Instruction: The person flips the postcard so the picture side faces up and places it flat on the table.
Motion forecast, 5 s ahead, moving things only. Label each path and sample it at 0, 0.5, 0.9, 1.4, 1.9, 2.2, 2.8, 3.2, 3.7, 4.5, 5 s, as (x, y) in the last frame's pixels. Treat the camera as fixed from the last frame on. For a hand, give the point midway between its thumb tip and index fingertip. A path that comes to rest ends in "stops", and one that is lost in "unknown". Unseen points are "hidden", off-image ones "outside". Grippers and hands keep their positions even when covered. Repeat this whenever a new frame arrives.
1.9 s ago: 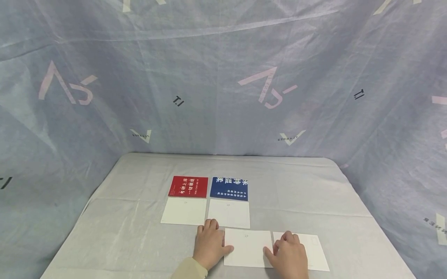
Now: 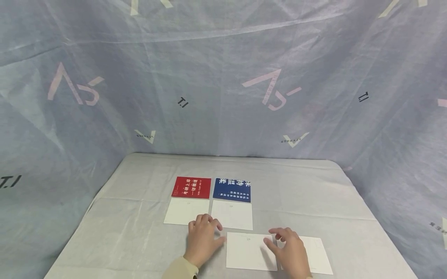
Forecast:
left hand: (224, 236) (219, 225) (216, 219) (214, 215) stops
right hand: (268, 238) (267, 229) (262, 225) (257, 221) (253, 218) (251, 218) (251, 217) (249, 219) (249, 220) (250, 221) (250, 224)

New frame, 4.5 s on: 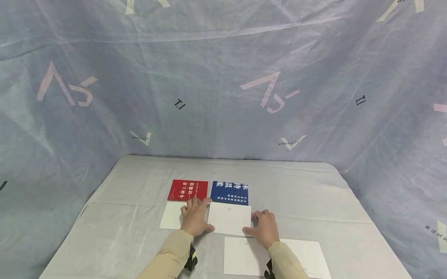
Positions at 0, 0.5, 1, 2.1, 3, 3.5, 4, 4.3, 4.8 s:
red postcard with white back: (229, 219) (229, 219) (229, 219) (232, 215) (234, 212) stops
right hand: (248, 225) (248, 228) (248, 228) (251, 225) (254, 220) (259, 211) (256, 215) stops

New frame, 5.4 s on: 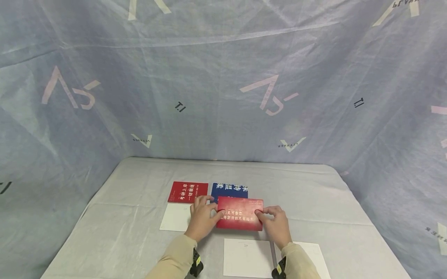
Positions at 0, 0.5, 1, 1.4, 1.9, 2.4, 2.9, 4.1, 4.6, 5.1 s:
red postcard with white back: (240, 214) (246, 214) (256, 215) (261, 215) (272, 217) (280, 218) (286, 219) (292, 223) stops
left hand: (222, 215) (228, 215) (236, 217) (243, 216) (252, 219) (260, 221) (266, 222) (273, 223) (270, 225) (259, 217)
right hand: (258, 215) (264, 214) (273, 214) (279, 214) (289, 215) (299, 217) (305, 218) (310, 222) (310, 222) (306, 220)

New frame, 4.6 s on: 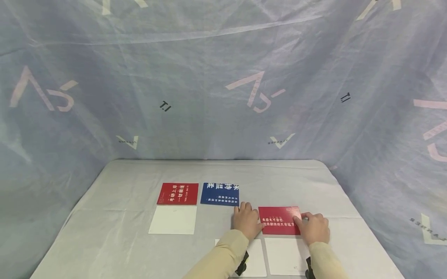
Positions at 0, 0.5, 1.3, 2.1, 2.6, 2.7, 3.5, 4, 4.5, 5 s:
left hand: (261, 223) (249, 216) (226, 212) (201, 210) (191, 209) (189, 208) (170, 211) (160, 213) stops
right hand: (300, 218) (296, 216) (273, 209) (248, 209) (231, 208) (229, 208) (209, 214) (200, 218) (196, 221) (195, 220)

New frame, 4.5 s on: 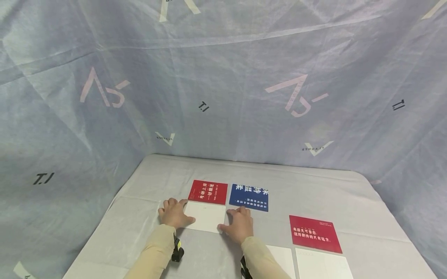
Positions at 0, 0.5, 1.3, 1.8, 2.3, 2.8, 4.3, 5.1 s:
green postcard with white back: (205, 217) (203, 217) (204, 218) (204, 217) (205, 216) (206, 216) (239, 218) (257, 219)
left hand: (190, 211) (191, 212) (190, 213) (188, 214) (188, 215) (188, 217) (211, 211) (220, 211)
right hand: (224, 221) (223, 220) (224, 224) (224, 223) (223, 221) (223, 225) (248, 219) (260, 220)

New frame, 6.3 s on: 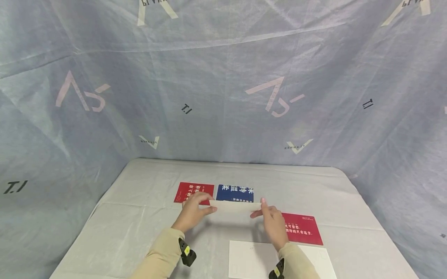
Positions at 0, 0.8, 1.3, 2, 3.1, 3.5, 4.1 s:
green postcard with white back: (235, 206) (237, 215) (240, 216) (244, 213) (249, 220) stops
left hand: (215, 206) (215, 211) (218, 213) (223, 213) (229, 222) stops
right hand: (259, 209) (260, 213) (263, 214) (263, 214) (268, 221) stops

